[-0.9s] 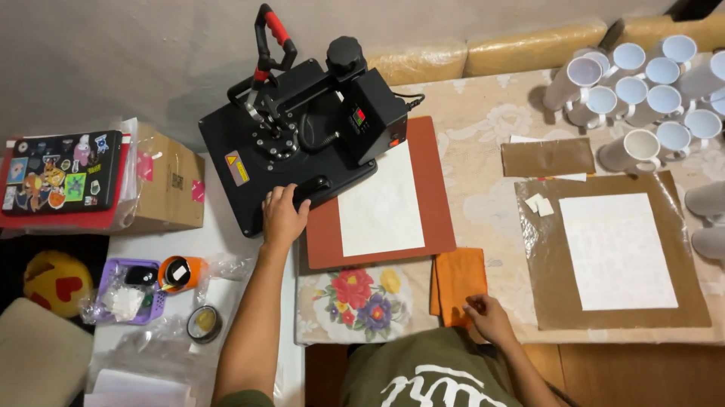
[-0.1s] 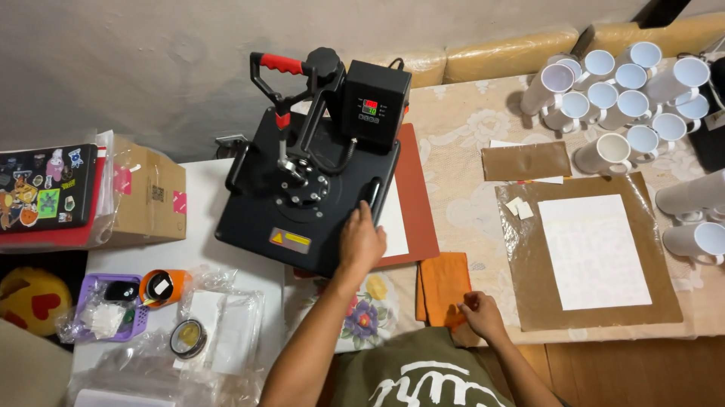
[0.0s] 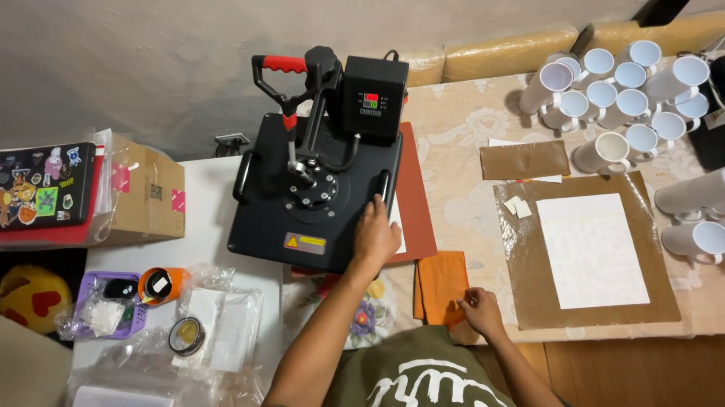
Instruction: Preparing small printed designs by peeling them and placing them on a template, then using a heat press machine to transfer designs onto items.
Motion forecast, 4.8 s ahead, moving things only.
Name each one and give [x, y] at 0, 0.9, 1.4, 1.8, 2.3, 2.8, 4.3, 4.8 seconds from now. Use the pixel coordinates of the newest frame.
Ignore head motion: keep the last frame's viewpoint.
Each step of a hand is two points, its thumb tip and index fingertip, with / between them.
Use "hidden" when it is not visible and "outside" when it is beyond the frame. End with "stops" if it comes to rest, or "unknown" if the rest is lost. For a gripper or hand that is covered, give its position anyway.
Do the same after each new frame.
black swing-away heat press: [316, 190] [340, 194] [344, 193] [346, 194] [347, 196] [347, 192] stops
small white paper square: [511, 206] [511, 206] [511, 206] [511, 206] [511, 206] [511, 206] [511, 206] [520, 219]
left hand: [395, 223]/[375, 195] [422, 221]/[409, 195] [275, 209]/[254, 200] [279, 213]/[264, 204] [281, 216]/[265, 207] [288, 225]/[264, 212] [525, 235]/[512, 224] [531, 217]/[514, 204]
right hand: [459, 298]/[466, 294] [461, 295]/[467, 291] [460, 274]/[464, 267] [411, 209]/[422, 179] [414, 201]/[421, 172] [430, 211]/[436, 189] [612, 321]/[614, 313] [624, 299]/[639, 292]

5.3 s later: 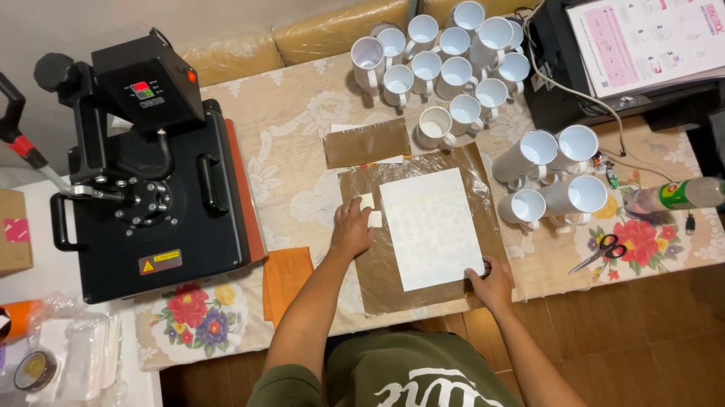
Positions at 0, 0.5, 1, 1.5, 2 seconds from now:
left hand: [372, 227]/[370, 210] [360, 260]/[358, 237] [287, 307]/[275, 293] [227, 291]/[227, 304] [221, 279]/[223, 301]
right hand: [466, 270]/[484, 258] [465, 267]/[481, 254] [302, 239]/[300, 217] [176, 147]/[171, 111] [187, 138]/[168, 105]

